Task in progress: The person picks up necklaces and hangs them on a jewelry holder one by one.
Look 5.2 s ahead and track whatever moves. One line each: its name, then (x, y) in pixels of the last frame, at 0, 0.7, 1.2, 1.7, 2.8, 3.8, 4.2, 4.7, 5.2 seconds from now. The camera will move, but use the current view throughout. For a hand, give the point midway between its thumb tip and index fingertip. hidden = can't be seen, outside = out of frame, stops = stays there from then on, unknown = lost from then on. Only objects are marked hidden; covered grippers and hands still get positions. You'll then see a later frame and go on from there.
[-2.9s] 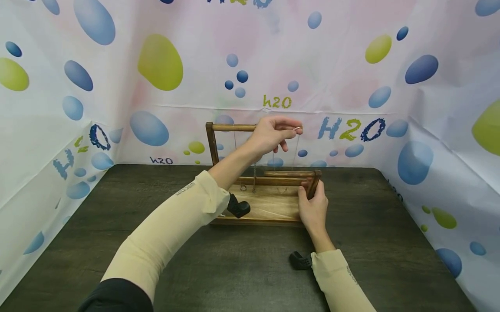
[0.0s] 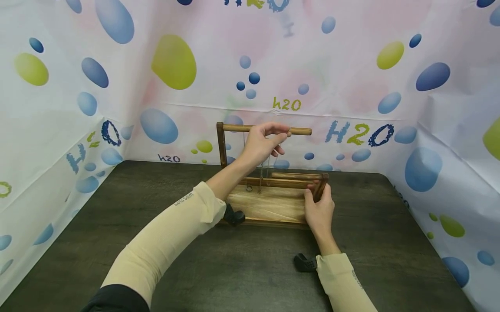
left hand: (288, 132) (287, 153) (285, 162) (277, 166) (259, 181) (239, 212) (234, 213) stops

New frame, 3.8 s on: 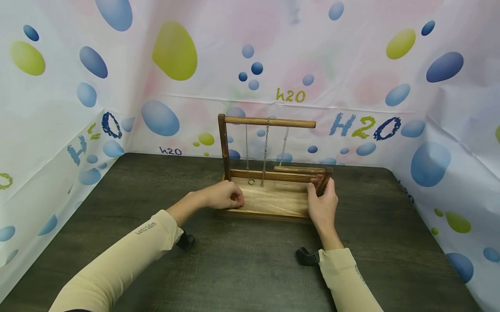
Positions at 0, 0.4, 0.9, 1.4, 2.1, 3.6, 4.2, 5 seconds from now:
chunky silver link necklace: hidden hidden hidden hidden (235, 205) (248, 186) (249, 175) (254, 168)
left hand: (241, 206) (235, 207) (230, 208) (233, 207) (239, 201) (248, 156) (252, 144) (258, 137)

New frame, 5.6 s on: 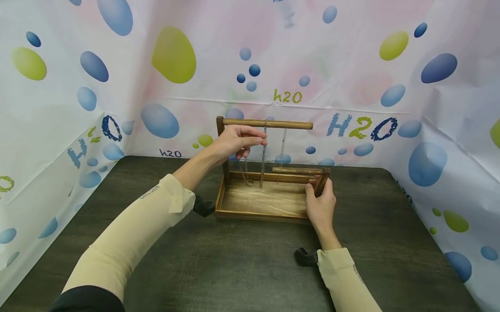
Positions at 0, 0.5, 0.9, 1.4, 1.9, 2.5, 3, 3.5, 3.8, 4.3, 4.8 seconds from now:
chunky silver link necklace: (256, 166) (269, 164) (277, 164) (285, 164) (299, 163) (310, 155) (312, 151) (308, 145) (305, 142) (298, 141) (296, 146)
left hand: (264, 137) (276, 138) (283, 139) (290, 139) (303, 139) (317, 136) (322, 130) (319, 124) (315, 121) (308, 120) (301, 128)

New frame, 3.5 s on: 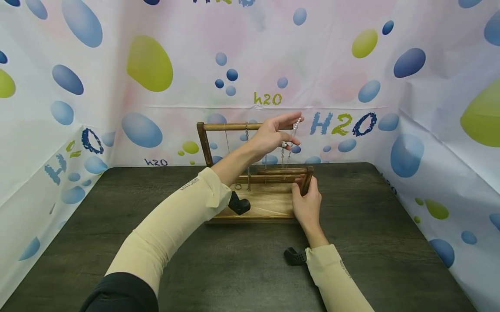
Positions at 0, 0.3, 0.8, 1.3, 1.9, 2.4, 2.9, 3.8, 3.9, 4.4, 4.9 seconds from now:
chunky silver link necklace: (290, 146) (287, 143) (280, 142) (278, 147) stops
left hand: (298, 124) (294, 121) (287, 121) (281, 128) (286, 143) (286, 146) (283, 148) (245, 166) (232, 168) (181, 181) (163, 174)
right hand: (297, 179) (297, 180) (297, 180) (297, 179) (297, 179) (297, 179) (297, 179) (296, 181) (297, 180) (296, 179) (310, 172)

